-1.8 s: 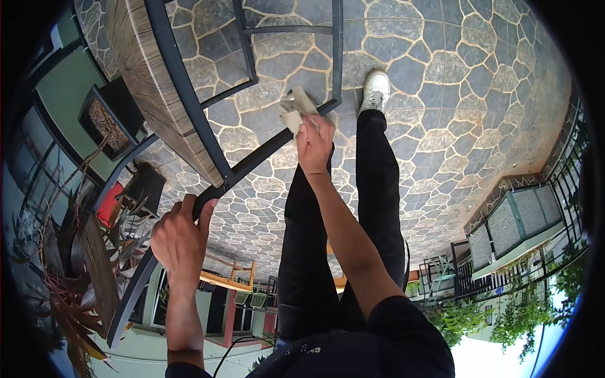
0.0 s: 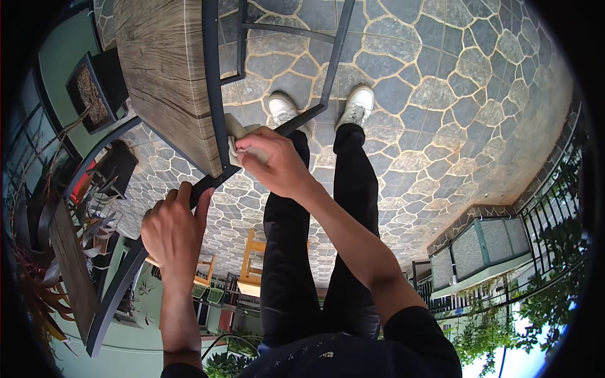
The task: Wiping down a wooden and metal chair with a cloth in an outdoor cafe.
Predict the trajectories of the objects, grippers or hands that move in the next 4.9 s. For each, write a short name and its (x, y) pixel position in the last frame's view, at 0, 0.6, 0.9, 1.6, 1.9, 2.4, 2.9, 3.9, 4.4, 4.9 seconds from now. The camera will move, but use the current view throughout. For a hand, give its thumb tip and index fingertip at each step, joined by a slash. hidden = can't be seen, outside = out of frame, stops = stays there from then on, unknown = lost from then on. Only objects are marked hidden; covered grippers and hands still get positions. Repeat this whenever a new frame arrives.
wooden chair with dark metal frame: (170, 85) (179, 92) (185, 77) (187, 76) (185, 82) (180, 86) (157, 63) (150, 71) (140, 80) (149, 76)
beige cloth: (242, 140) (327, 122) (295, 132) (284, 174) (258, 142) (297, 119) (255, 138) outside outside outside
left hand: (207, 189)/(185, 204) (210, 188)/(189, 203) (219, 187)/(195, 202) (225, 188)/(202, 201) (215, 186)/(193, 202) (206, 189)/(184, 203) (194, 184)/(175, 193) (190, 201)/(172, 207) (181, 204)/(164, 206) (195, 206)/(177, 211)
right hand: (259, 143)/(255, 133) (342, 116)/(333, 109) (308, 125)/(294, 117) (309, 157)/(293, 161) (260, 139)/(268, 137) (295, 110)/(305, 111) (253, 126)/(257, 127) outside outside outside

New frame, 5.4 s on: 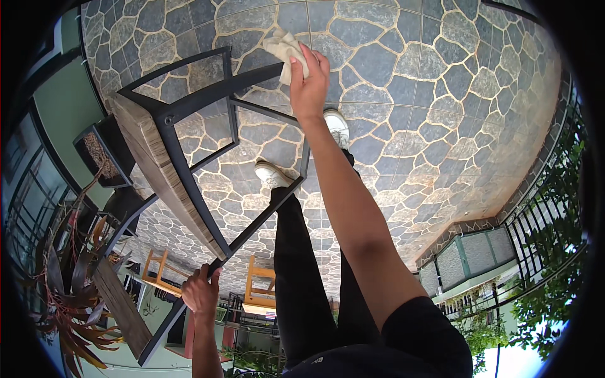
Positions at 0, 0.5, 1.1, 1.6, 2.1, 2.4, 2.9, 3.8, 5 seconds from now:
wooden chair with dark metal frame: (159, 168) (168, 175) (171, 170) (172, 172) (178, 170) (178, 169) (187, 164) (177, 168) (153, 301)
beige cloth: (286, 53) (191, 85) (175, 87) (327, 62) (285, 81) (262, 55) (284, 52) (218, 95) (218, 347)
left hand: (219, 269)/(206, 273) (223, 270)/(211, 275) (227, 268)/(215, 273) (229, 268)/(217, 275) (233, 267)/(221, 273) (233, 266)/(221, 274) (236, 269)/(224, 276) (223, 271)/(210, 275) (240, 288)/(230, 278)
right hand: (297, 60)/(304, 47) (207, 82)/(210, 75) (197, 80)/(201, 74) (336, 57)/(333, 55) (286, 74)/(279, 69) (262, 64)/(255, 60) (302, 65)/(292, 51) (241, 106)/(213, 98) (237, 349)/(213, 341)

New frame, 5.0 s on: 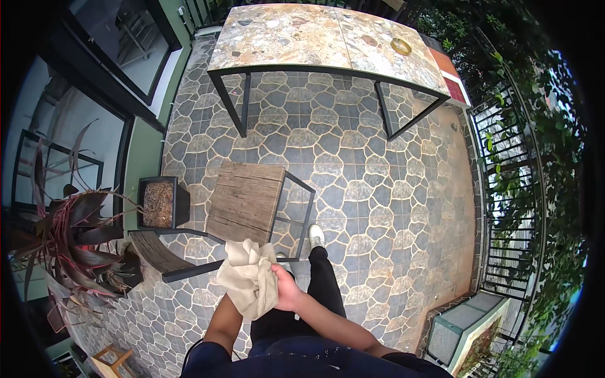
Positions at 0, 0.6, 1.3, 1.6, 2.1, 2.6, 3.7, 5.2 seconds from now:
wooden chair with dark metal frame: (246, 203) (264, 213) (291, 228) (299, 238) (299, 238) (285, 236) (269, 225) (329, 223)
beige cloth: (249, 276) (271, 274) (325, 272) (335, 271) (322, 295) (210, 280) (211, 262) (304, 223)
left hand: (265, 267)/(258, 264) (304, 294)/(303, 289) (213, 270)/(221, 263) (207, 269)/(204, 261) (309, 298)/(314, 282) (203, 286)/(208, 271) (202, 258)/(210, 252) (299, 234)/(300, 224)
right hand: (270, 263)/(248, 267) (276, 266)/(267, 264) (326, 272)/(319, 270) (337, 269)/(335, 264) (345, 286)/(318, 285) (283, 304)/(287, 280) (254, 274)/(256, 268) (396, 339)/(396, 338)

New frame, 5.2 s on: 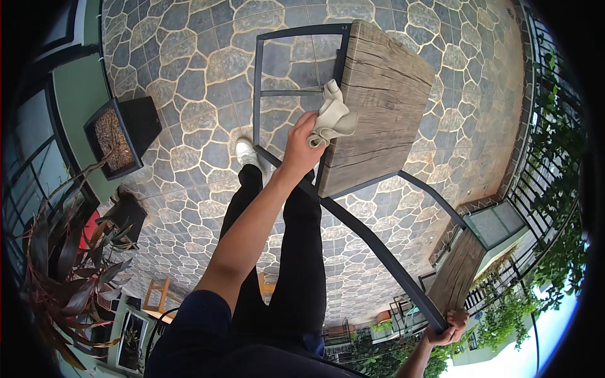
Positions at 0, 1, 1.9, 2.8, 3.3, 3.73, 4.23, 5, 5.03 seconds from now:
wooden chair with dark metal frame: (378, 113) (378, 113) (376, 116) (369, 117) (373, 118) (389, 124) (396, 120) (384, 117) (384, 115)
beige cloth: (333, 115) (325, 154) (283, 181) (295, 167) (278, 157) (269, 145) (284, 160) stops
left hand: (326, 137)/(326, 118) (320, 172)/(319, 152) (277, 180)/(279, 174) (292, 161)/(299, 159) (276, 149)/(281, 148) (265, 143)/(273, 143) (279, 163)/(290, 161) (275, 152)/(284, 151) (277, 152)/(286, 152)
right hand: (449, 327)/(449, 321) (454, 327)/(452, 322) (460, 330)/(459, 323) (446, 341)/(448, 333) (443, 352)/(449, 343) (456, 356)/(464, 350) (464, 338)/(471, 336) (453, 346)/(462, 331) (454, 347)/(465, 330)

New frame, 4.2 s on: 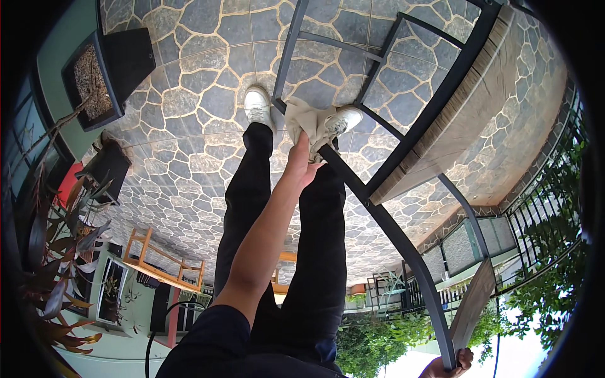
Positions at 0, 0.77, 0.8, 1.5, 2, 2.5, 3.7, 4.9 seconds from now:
wooden chair with dark metal frame: (456, 118) (449, 112) (449, 111) (454, 110) (433, 85) (455, 86) (463, 80) (473, 93)
beige cloth: (310, 125) (304, 124) (304, 123) (307, 125) (271, 108) outside outside outside
left hand: (304, 128)/(316, 128) (296, 111)/(306, 111) (298, 111)/(308, 112) (301, 112)/(310, 115) (265, 96)/(255, 99) outside outside outside
right hand: (457, 361)/(464, 360) (449, 369)/(459, 356) (450, 371)/(462, 356) (430, 81)/(493, 55) (400, 66)/(466, 30) (404, 75)/(465, 43) (391, 80)/(444, 40) (422, 106)/(474, 77)

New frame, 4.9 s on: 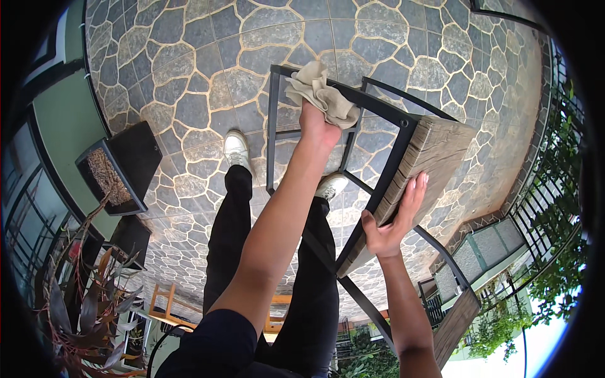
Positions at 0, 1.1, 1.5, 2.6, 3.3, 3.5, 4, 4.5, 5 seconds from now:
wooden chair with dark metal frame: (411, 189) (396, 176) (388, 176) (370, 168) (327, 156) (335, 177) (351, 280) (355, 306) (358, 289)
beige cloth: (321, 94) (287, 90) (272, 82) (285, 238) (248, 203) (231, 203) (197, 304) (273, 328) (281, 316)
left hand: (310, 87)/(321, 86) (271, 76)/(278, 73) (265, 71)/(262, 63) (296, 229)/(286, 209) (266, 196)/(251, 183) (230, 198)/(219, 187) (161, 306)/(186, 292) (236, 341)/(267, 313) (254, 312)/(274, 307)
right hand: (368, 211)/(411, 177) (326, 201)/(360, 165) (329, 202)/(362, 165) (410, 202)/(419, 171) (424, 338)/(407, 326) (427, 331)/(409, 321) (400, 317)/(394, 304) (393, 309)/(387, 295) (407, 302)/(399, 288)

